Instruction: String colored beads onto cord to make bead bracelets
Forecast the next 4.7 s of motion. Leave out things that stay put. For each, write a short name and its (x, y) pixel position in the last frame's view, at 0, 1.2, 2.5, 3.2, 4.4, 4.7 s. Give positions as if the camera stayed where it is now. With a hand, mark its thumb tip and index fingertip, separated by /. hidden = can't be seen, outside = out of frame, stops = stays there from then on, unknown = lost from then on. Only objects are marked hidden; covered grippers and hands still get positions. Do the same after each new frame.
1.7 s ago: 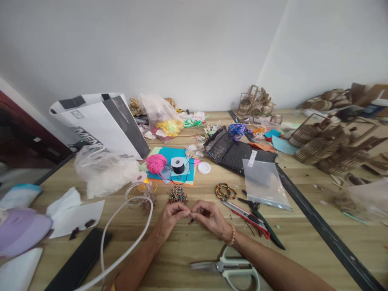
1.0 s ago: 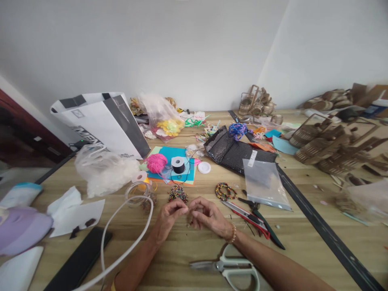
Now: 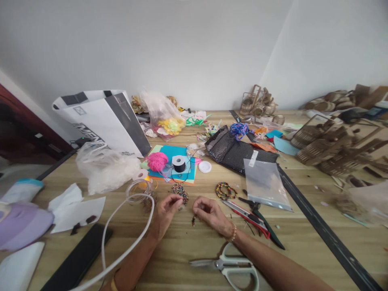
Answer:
left hand: (183, 201)/(183, 202) (187, 205)/(187, 209) (188, 207)/(187, 212) (188, 208)/(188, 212) stops

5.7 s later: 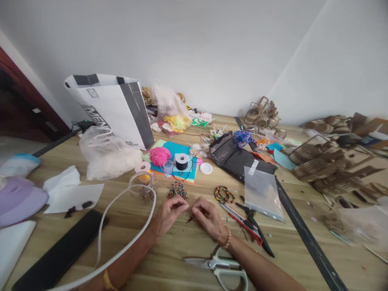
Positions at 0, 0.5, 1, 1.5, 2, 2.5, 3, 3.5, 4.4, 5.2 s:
left hand: (189, 205)/(188, 210) (187, 205)/(188, 209) (188, 207)/(188, 210) (178, 196)/(179, 197) (175, 204)/(178, 207) (184, 205)/(185, 206) (185, 207)/(187, 206) (187, 208)/(187, 208) (188, 211)/(185, 212) (187, 209)/(186, 211)

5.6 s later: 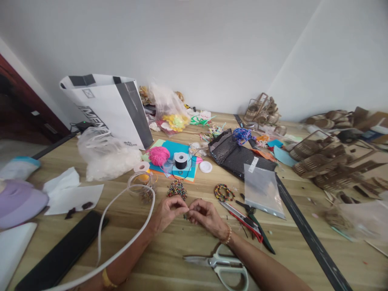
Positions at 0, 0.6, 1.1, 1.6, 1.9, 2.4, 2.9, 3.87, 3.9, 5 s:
left hand: (188, 209)/(186, 211) (179, 199)/(183, 198) (180, 200)/(184, 201) (186, 202)/(185, 204) (187, 204)/(186, 205) (188, 206)/(187, 208) (188, 209)/(186, 212) (189, 209)/(184, 214) (189, 209)/(184, 214) (183, 200)/(177, 206)
right hand: (189, 213)/(190, 213) (191, 207)/(192, 211) (191, 208)/(192, 212) (192, 210)/(192, 214) (191, 211)/(191, 215) (191, 211)/(190, 215) (189, 212)/(190, 216) (188, 213)/(190, 215) (188, 213)/(190, 215) (202, 198)/(197, 198)

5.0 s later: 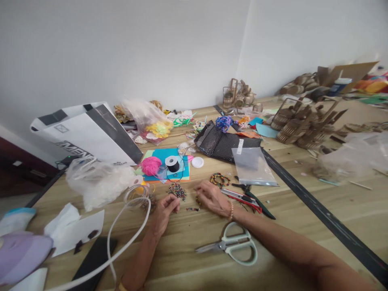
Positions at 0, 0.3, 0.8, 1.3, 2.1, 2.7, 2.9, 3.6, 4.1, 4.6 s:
left hand: (180, 199)/(177, 207) (179, 198)/(177, 206) (187, 205)/(187, 209) (186, 204)/(185, 203) (193, 211)/(194, 215) (190, 205)/(189, 210) (189, 204)/(189, 209) (191, 207)/(192, 214) (191, 207)/(192, 214) (192, 208)/(191, 208)
right hand: (197, 192)/(194, 194) (195, 202)/(194, 204) (190, 213)/(185, 206) (189, 206)/(191, 208) (191, 202)/(193, 205) (196, 192)/(197, 191) (192, 197)/(194, 202) (189, 207)/(185, 207) (189, 207)/(184, 208) (190, 202)/(193, 213)

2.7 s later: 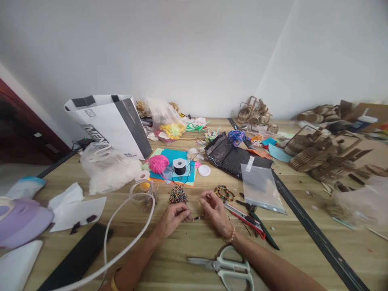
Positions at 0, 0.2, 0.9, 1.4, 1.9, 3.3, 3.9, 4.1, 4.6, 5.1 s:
left hand: (192, 211)/(190, 217) (192, 210)/(189, 216) (193, 214)/(192, 222) (192, 214)/(191, 221) (193, 215)/(192, 215) (189, 209)/(189, 214) (171, 199)/(173, 185) (171, 203)/(171, 186) (178, 208)/(177, 187) (179, 208)/(180, 186)
right hand: (201, 200)/(202, 199) (196, 204)/(196, 210) (192, 214)/(188, 213) (192, 214)/(186, 213) (194, 208)/(194, 221) (191, 213)/(191, 214) (190, 209)/(194, 214) stops

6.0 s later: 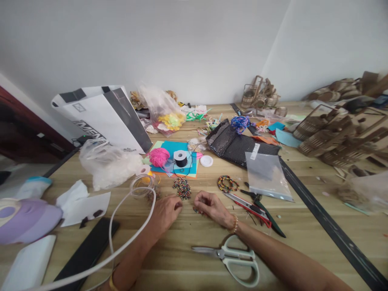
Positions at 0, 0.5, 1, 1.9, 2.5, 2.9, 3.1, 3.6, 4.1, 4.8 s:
left hand: (179, 208)/(182, 211) (184, 206)/(186, 208) (190, 202)/(188, 203) (191, 203)/(189, 204) (192, 205)/(191, 206) (192, 204)/(191, 206) (192, 205)/(191, 206) (191, 203)/(189, 204) (191, 204)/(190, 203) (192, 205)/(192, 205)
right hand: (193, 203)/(196, 207) (193, 203)/(197, 207) (196, 208)/(197, 212) stops

